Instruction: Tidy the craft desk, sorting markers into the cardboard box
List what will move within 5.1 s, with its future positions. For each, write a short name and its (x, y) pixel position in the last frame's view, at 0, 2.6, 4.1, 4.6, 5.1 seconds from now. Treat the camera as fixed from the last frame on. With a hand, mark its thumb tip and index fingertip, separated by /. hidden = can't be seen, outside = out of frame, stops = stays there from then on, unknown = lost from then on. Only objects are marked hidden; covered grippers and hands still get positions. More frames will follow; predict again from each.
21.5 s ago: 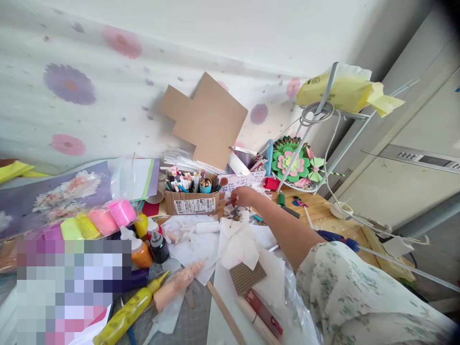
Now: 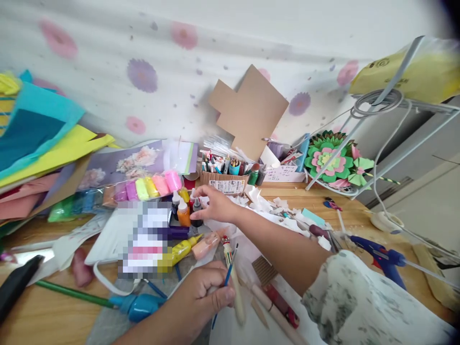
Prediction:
black paint bottle: (197, 214) hidden (273, 178) stops
orange paint bottle: (184, 215) (184, 215) (286, 180) stops
left hand: (239, 291)/(231, 312) (232, 280)/(227, 303) unknown
right hand: (191, 219)/(194, 199) (243, 175)/(242, 175) (282, 180)/(287, 178) (248, 183)/(240, 180) (175, 211)/(183, 197)

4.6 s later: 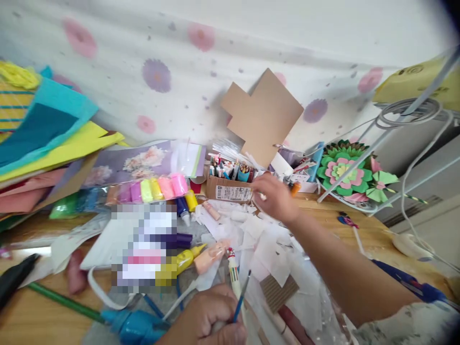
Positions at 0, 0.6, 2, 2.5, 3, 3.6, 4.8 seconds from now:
thin blue paintbrush: (241, 301) (241, 307) hidden hidden hidden (235, 312) hidden
yellow paint bottle: (191, 200) hidden (312, 182) (315, 186) (309, 191) stops
dark blue paint bottle: (183, 208) (176, 204) (303, 187) stops
dark purple bottle: (179, 241) (179, 241) (179, 241) (179, 241) (179, 241) (169, 238) hidden
left hand: (246, 331)/outside outside unknown
right hand: (258, 191)/(250, 188) (178, 215)/(188, 200) (305, 188)/(308, 183) (306, 186)/(310, 182) (312, 190)/(313, 191) (173, 249)/(174, 236) (240, 237)/(233, 233)

